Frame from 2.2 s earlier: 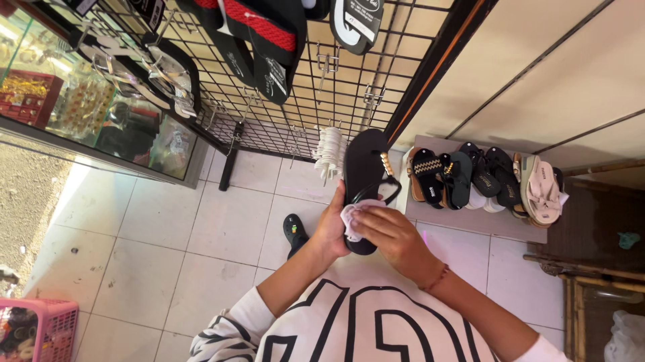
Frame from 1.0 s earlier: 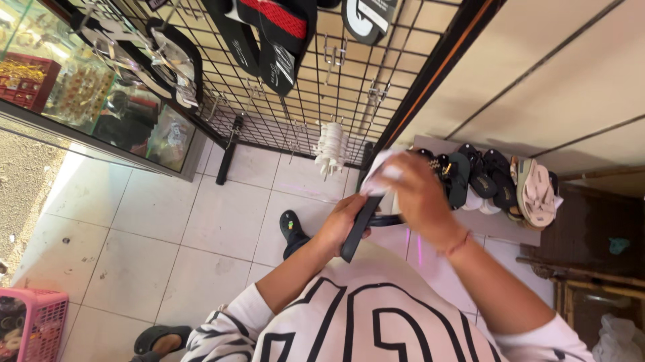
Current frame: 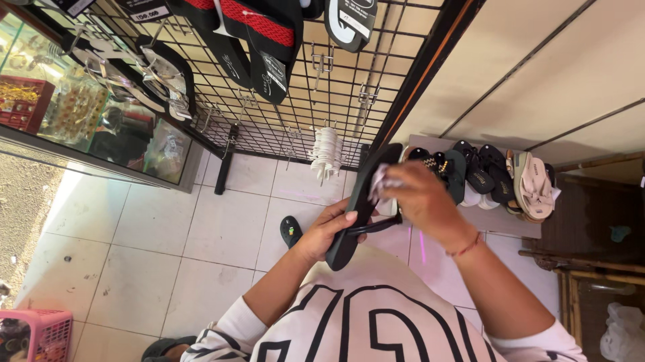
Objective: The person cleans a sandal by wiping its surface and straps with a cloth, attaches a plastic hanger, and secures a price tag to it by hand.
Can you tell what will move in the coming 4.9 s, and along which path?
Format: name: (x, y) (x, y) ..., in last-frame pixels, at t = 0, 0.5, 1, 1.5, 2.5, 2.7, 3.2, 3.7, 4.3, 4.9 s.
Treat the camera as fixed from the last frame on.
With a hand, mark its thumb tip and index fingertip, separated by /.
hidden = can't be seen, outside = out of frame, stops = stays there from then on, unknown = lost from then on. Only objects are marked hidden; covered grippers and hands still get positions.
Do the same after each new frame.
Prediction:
black sandal with gold beads: (363, 204) (357, 196) (350, 194) (359, 205) (362, 205) (364, 207) (372, 220) (379, 215) (358, 188) (345, 183)
white cloth: (383, 185) (367, 193) (392, 188) (390, 216) (381, 198) (404, 168) (392, 182) (414, 163) (357, 239) (377, 237)
left hand: (354, 210)/(370, 207) (336, 195)/(363, 200) (326, 192)/(359, 196) (332, 198)/(366, 201) (338, 196)/(374, 208) (339, 198)/(371, 207) (359, 204)/(378, 222) (365, 209)/(378, 223) (336, 183)/(369, 190) (337, 189)/(344, 179)
right hand: (392, 195)/(375, 191) (376, 212)/(370, 200) (389, 195)/(393, 188) (389, 199)/(395, 183) (391, 216)/(385, 213) (412, 195)/(400, 184) (406, 198)/(389, 193) (433, 172)/(410, 159) (373, 254)/(356, 248) (376, 244)/(371, 231)

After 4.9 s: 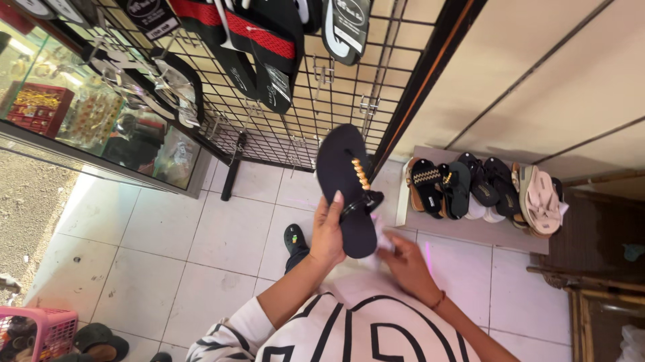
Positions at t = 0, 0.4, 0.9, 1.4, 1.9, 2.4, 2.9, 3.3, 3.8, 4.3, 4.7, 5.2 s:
black sandal with gold beads: (348, 189) (362, 208) (310, 196) (234, 172) (230, 180) (229, 180) (237, 179) (263, 177) (275, 178) (254, 181) (202, 142) (177, 109)
white cloth: (379, 244) (393, 185) (367, 234) (358, 226) hidden hidden hidden (368, 220) (336, 206) (318, 192) (265, 154) (225, 109)
white plastic hanger: hidden hidden hidden hidden hidden hidden (362, 184) (360, 185) (312, 181) (295, 169) (240, 132) (204, 86)
left hand: (340, 195)/(347, 186) (355, 204)/(357, 193) (304, 194)/(308, 185) (229, 171)/(232, 167) (224, 180)/(227, 179) (224, 180)/(226, 180) (230, 178)/(234, 175) (257, 174)/(263, 172) (266, 173)/(274, 162) (244, 177)/(251, 168) (196, 149)/(187, 102) (166, 86)/(163, 75)
right hand: (377, 251)/(374, 238) (397, 196)/(396, 178) (369, 231)/(365, 230) (350, 212)/(349, 205) (353, 178)/(354, 174) (348, 174)/(349, 172) (372, 192)/(374, 188) (373, 206)/(375, 205) (333, 196)/(333, 193) (317, 178)/(321, 176) (256, 140)/(260, 139) (216, 88)/(221, 87)

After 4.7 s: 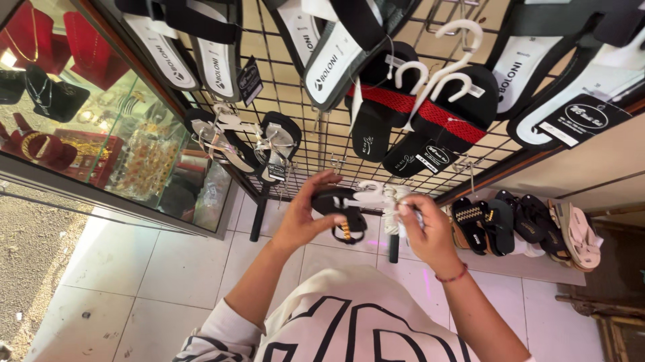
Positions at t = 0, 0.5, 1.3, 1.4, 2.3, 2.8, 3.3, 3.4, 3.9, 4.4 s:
black sandal with gold beads: (338, 209) (298, 173) (305, 150) (305, 149) (336, 159) stops
white cloth: (411, 221) (364, 177) (357, 160) (357, 166) (423, 264) (488, 272) (482, 269) (477, 268) (468, 248) (473, 244)
white plastic hanger: (371, 197) (320, 150) (329, 128) (329, 128) (361, 136) stops
black sandal with gold beads: (499, 226) (499, 226) (499, 226) (499, 226) (499, 226) (499, 226) (499, 226) (499, 226) (486, 222) (487, 223)
left hand: (343, 219)/(330, 172) (303, 156)/(295, 144) (299, 149)/(285, 127) (298, 155)/(284, 133) (423, 264)/(420, 259) (483, 271)/(482, 272) (491, 259)/(483, 257) (487, 259)/(479, 258) (476, 257)/(471, 258) (468, 260)/(463, 261)
right hand: (402, 208)/(401, 206) (357, 158)/(357, 156) (354, 140)/(357, 140) (354, 146)/(357, 146) (440, 254)/(437, 247) (497, 274)/(484, 268) (487, 269)/(476, 270) (481, 271)/(475, 274) (472, 249)/(473, 246) (478, 245)/(476, 244)

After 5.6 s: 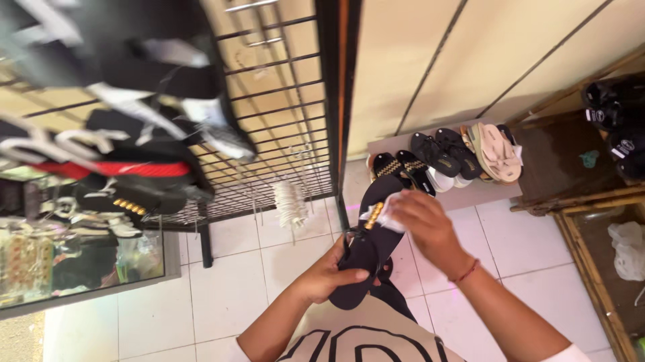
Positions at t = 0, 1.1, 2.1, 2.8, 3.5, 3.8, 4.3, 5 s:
white cloth: (388, 213) (260, 302) (263, 304) (278, 260) (258, 270) (276, 251) (302, 279) (306, 284)
black sandal with gold beads: (369, 239) (271, 313) (272, 301) (259, 307) (267, 303) (272, 310) (248, 303) (244, 286)
left hand: (365, 275)/(368, 237) (287, 315)/(293, 280) (286, 318)/(290, 293) (272, 322)/(278, 280) (282, 311)/(286, 281) (282, 327)/(290, 290) (262, 314)/(270, 278) (249, 294)/(261, 266)
right hand: (406, 219)/(393, 210) (296, 287)/(277, 292) (291, 296)/(264, 299) (309, 260)/(278, 255) (286, 283)/(256, 281) (305, 251)/(269, 251) (318, 293)/(290, 283) (318, 292)/(296, 277)

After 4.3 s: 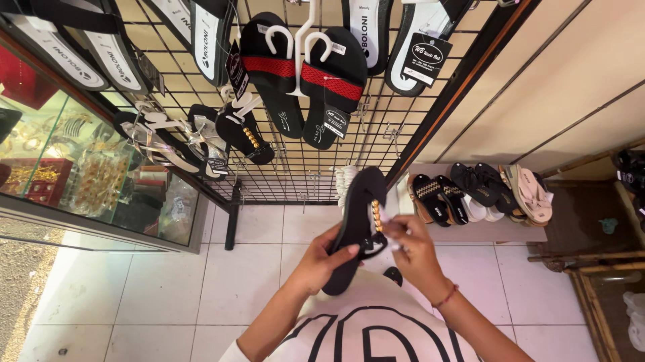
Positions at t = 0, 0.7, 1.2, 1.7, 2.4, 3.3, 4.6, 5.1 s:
white cloth: (389, 229) (387, 239) (350, 219) (364, 215) (362, 238) (393, 203) (378, 215) (364, 210)
black sandal with gold beads: (357, 229) (352, 216) (342, 192) (365, 219) (365, 232) (360, 235) stops
left hand: (358, 247)/(361, 222) (347, 229)/(353, 212) (327, 211)/(348, 197) (344, 222)/(368, 221) (341, 229)/(367, 236) (338, 233)/(365, 233) (364, 256)/(365, 229) (361, 253)/(361, 227)
right hand: (398, 247)/(381, 229) (395, 249)/(380, 229) (361, 234)/(349, 216) (394, 227)/(383, 216) (383, 242)/(380, 240) (416, 214)/(396, 198) (392, 226)/(379, 226) (380, 220)/(365, 216)

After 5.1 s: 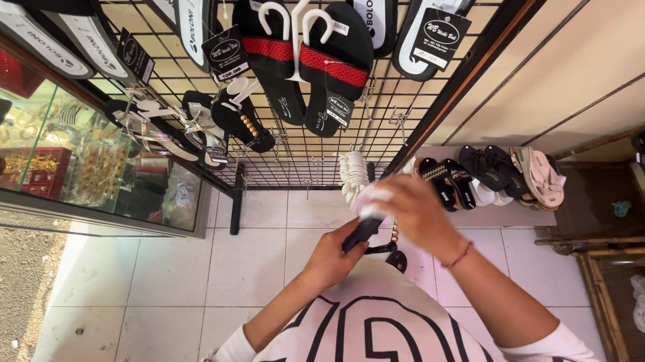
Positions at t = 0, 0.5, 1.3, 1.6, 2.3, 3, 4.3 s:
white cloth: (370, 201) (399, 185) (374, 235) (342, 213) (364, 254) (343, 263) (402, 201)
black sandal with gold beads: (365, 229) (364, 217) (314, 171) (338, 172) (333, 178) (361, 195) (403, 218)
left hand: (365, 245)/(366, 218) (358, 234)/(366, 217) (316, 197)/(317, 169) (319, 186)/(352, 172) (322, 192)/(317, 164) (342, 194)/(342, 184) (406, 232)/(408, 198)
right hand: (386, 211)/(370, 207) (404, 201)/(402, 183) (376, 240)/(368, 226) (362, 227)/(342, 213) (381, 260)/(359, 252) (359, 282)/(341, 275) (408, 218)/(395, 212)

